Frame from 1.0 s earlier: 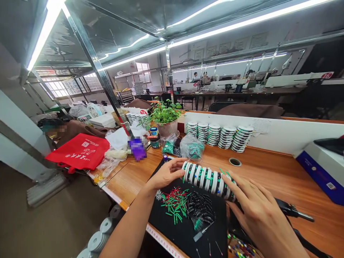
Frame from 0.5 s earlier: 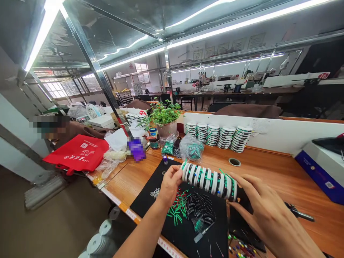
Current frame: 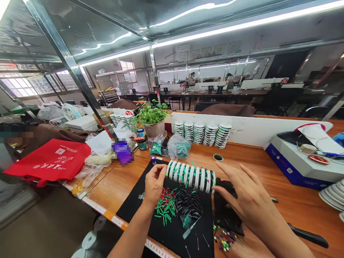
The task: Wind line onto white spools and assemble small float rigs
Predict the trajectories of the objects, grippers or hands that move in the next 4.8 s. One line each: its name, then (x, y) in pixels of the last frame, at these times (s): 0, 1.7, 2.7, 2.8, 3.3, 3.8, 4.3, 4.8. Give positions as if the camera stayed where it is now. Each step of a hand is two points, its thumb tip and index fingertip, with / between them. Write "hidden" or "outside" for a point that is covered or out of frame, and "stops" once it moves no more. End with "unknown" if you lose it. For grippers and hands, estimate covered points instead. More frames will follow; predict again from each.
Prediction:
stack of white spools wound with rigs: (190, 176) (112, 189) (102, 190) (102, 191) (100, 196) (98, 195) (103, 193) (104, 193)
small purple stamp: (154, 160) hidden (102, 171) (88, 175) (84, 185) (95, 174) (102, 174) (94, 179)
left hand: (167, 167)/(168, 168) (112, 202)/(111, 195) (106, 189)/(100, 184) (107, 190)/(100, 184) (107, 190)/(100, 184) (96, 189)/(88, 187) (105, 188)/(98, 183) (108, 192)/(103, 181)
right hand: (216, 187)/(215, 166) (109, 184)/(108, 176) (115, 169)/(116, 167) (104, 174)/(104, 170) (98, 188)/(90, 182) (107, 171)/(109, 166) (112, 171)/(118, 163) (108, 177)/(111, 172)

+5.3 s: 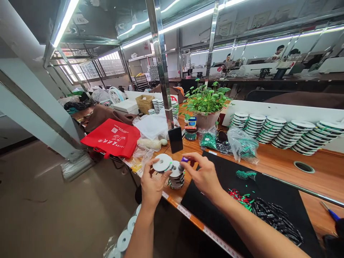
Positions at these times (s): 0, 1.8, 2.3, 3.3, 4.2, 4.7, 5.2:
stack of white spools wound with rigs: (175, 176) (175, 175) (179, 175) (180, 176) (175, 162) (179, 177) (177, 161)
small purple stamp: (184, 162) (193, 161) (199, 166) (197, 172) (186, 174) (203, 173) (185, 176)
left hand: (170, 169)/(159, 160) (165, 174)/(160, 160) (173, 184)/(185, 165) (174, 179)/(184, 168) (173, 167)/(180, 155) (176, 183)/(186, 171) (177, 166)/(183, 154)
right hand: (182, 161)/(182, 158) (192, 160)/(193, 159) (197, 166)/(197, 162) (194, 171)/(195, 169) (183, 177)/(184, 174) (200, 172)/(202, 169) (183, 179)/(183, 176)

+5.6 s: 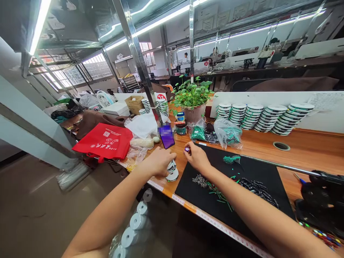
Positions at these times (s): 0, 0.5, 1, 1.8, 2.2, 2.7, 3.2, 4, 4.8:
stack of white spools wound with rigs: (171, 171) (171, 173) (163, 171) (162, 170) (162, 165) (167, 166) (179, 154) outside (309, 108)
left hand: (167, 174)/(173, 162) (171, 185)/(183, 164) (154, 178)/(148, 155) (157, 174)/(154, 157) (162, 168)/(157, 150) (170, 164)/(164, 150) (167, 137)/(170, 138) outside (327, 97)/(325, 94)
right hand: (185, 152)/(184, 149) (186, 146)/(187, 140) (174, 183)/(174, 156) (174, 182)/(172, 157) (173, 182)/(173, 156) (171, 179)/(172, 156) (183, 172)/(184, 147) outside (298, 118)/(306, 113)

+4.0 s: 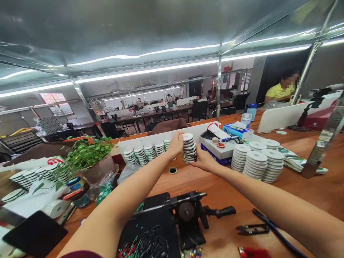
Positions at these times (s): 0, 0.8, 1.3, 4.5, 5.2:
stack of white spools wound with rigs: (189, 148) (180, 148) (181, 147) (179, 155) (179, 155)
stack of empty white spools: (255, 166) (255, 166) (255, 166) outside (115, 232)
left hand: (180, 135)/(186, 135) (180, 142)/(179, 140) (180, 139)/(178, 139) outside/(172, 237) (120, 247)/(117, 222)
right hand: (190, 161)/(191, 148) (180, 154)/(183, 150) (182, 155)/(183, 149) unknown

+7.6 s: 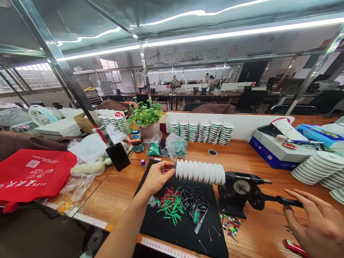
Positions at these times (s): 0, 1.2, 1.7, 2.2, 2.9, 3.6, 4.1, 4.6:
stack of empty white spools: (200, 172) (197, 169) (197, 168) (196, 165) (197, 166) (198, 166) stops
black winder crank handle: (289, 202) (285, 200) (287, 200) (259, 174) (258, 176) (257, 182) (260, 206) (281, 213)
left hand: (176, 170)/(175, 166) (175, 161)/(173, 164) (175, 154)/(171, 167) (172, 156)/(173, 166) (172, 156)/(174, 167) unknown
right hand: (287, 203)/(289, 184) (278, 187)/(283, 198) (282, 186)/(285, 200) (259, 170)/(260, 179) (256, 173)/(255, 176) (258, 181)/(253, 179) (267, 204)/(262, 208) (284, 193)/(279, 178)

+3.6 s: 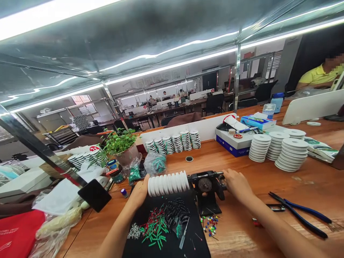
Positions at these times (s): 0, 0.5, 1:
black winder crank handle: (226, 180) (236, 201) (238, 203)
right hand: (226, 178)/(223, 178) (239, 198)/(237, 203) (235, 184)/(231, 172)

